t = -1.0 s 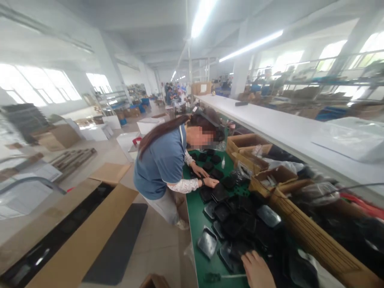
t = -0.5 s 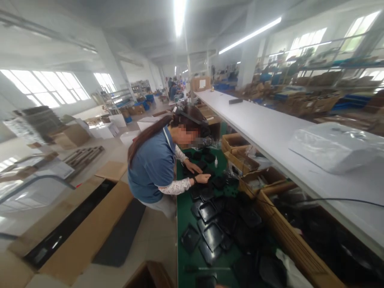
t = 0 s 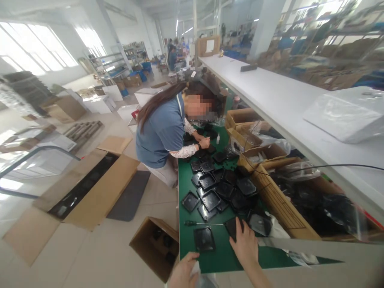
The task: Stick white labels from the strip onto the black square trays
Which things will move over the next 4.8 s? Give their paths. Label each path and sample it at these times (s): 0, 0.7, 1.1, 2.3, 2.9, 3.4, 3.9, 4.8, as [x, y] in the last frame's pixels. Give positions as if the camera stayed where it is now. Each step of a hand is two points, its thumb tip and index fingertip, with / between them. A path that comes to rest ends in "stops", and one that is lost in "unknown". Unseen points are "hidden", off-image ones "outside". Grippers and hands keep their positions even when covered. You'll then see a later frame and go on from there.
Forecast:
white label strip: [195, 270] [193, 265] [191, 265] [183, 261] [178, 268] [174, 263] [170, 271] [195, 262]
black square tray: [204, 239] [195, 244] [198, 243] stops
black square tray: [233, 228] [244, 240] [244, 240] [232, 244] [238, 245] stops
small white label: hidden hidden hidden hidden hidden [179, 266] [192, 241] [195, 238]
left hand: [195, 280]/[203, 264] [201, 266]/[198, 256] [197, 260]/[194, 254] [187, 258]/[189, 255] [183, 270]/[183, 273] unknown
right hand: [235, 234]/[238, 219] [229, 252]/[230, 251] [230, 256]/[230, 264] [225, 240]/[220, 235] [190, 259]/[192, 265] [181, 266]/[179, 273] [198, 238]/[196, 241] [215, 256]/[215, 261]

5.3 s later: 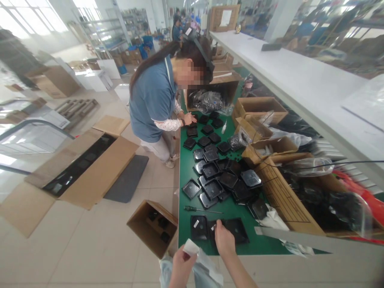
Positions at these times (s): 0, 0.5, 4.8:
white label strip: [195, 245] [196, 242] [175, 234]
right hand: [219, 228]/[216, 226] [206, 247]/[205, 245] [206, 204]/[208, 188]

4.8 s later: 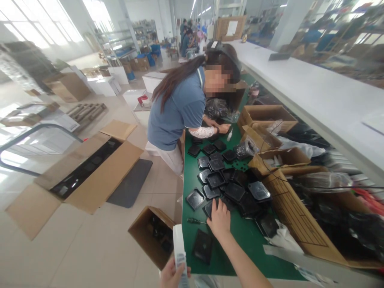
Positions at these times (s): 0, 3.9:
black square tray: [211, 210] [213, 246]
right hand: [211, 217]/[214, 200] [270, 248]/[261, 252]

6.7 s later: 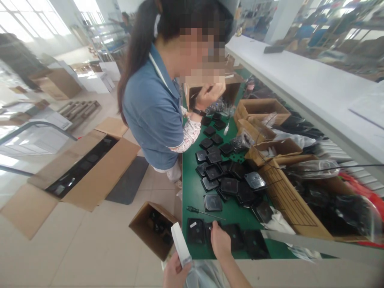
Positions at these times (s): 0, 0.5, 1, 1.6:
white label strip: [182, 247] [189, 243] [203, 241] [208, 238]
small white label: hidden [197, 254] [221, 245] [237, 233]
left hand: [190, 263]/[188, 250] [199, 262]/[196, 246] [212, 260]/[209, 246] [219, 252]/[213, 239]
right hand: [215, 228]/[212, 228] [203, 252]/[201, 253] [224, 248]/[223, 252] [239, 236]/[238, 240]

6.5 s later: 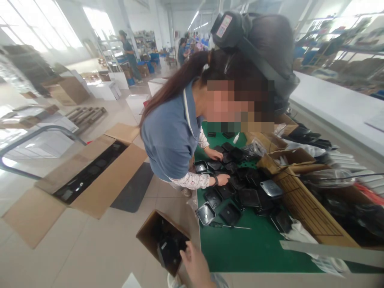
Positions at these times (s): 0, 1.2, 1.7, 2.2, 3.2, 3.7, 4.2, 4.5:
white label strip: hidden hidden [213, 242] [218, 236] [202, 240] [195, 242] [205, 236] [202, 241]
small white label: hidden hidden hidden hidden hidden hidden [224, 236] [232, 230]

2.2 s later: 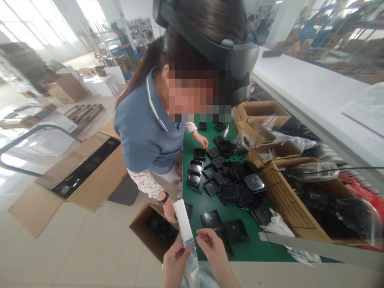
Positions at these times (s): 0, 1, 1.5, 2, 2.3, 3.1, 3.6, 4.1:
white label strip: [186, 230] [172, 234] [165, 236] [178, 230] [175, 234] [180, 239] [185, 236] [185, 241]
small white label: hidden hidden hidden [193, 230] [207, 223] [207, 218] stops
right hand: [198, 239]/[197, 234] [195, 203]/[193, 204] [177, 236]/[176, 237] [193, 235]/[194, 241] [210, 221]/[211, 226] [196, 247]/[195, 243] [214, 248]/[214, 253] [222, 240]/[219, 239]

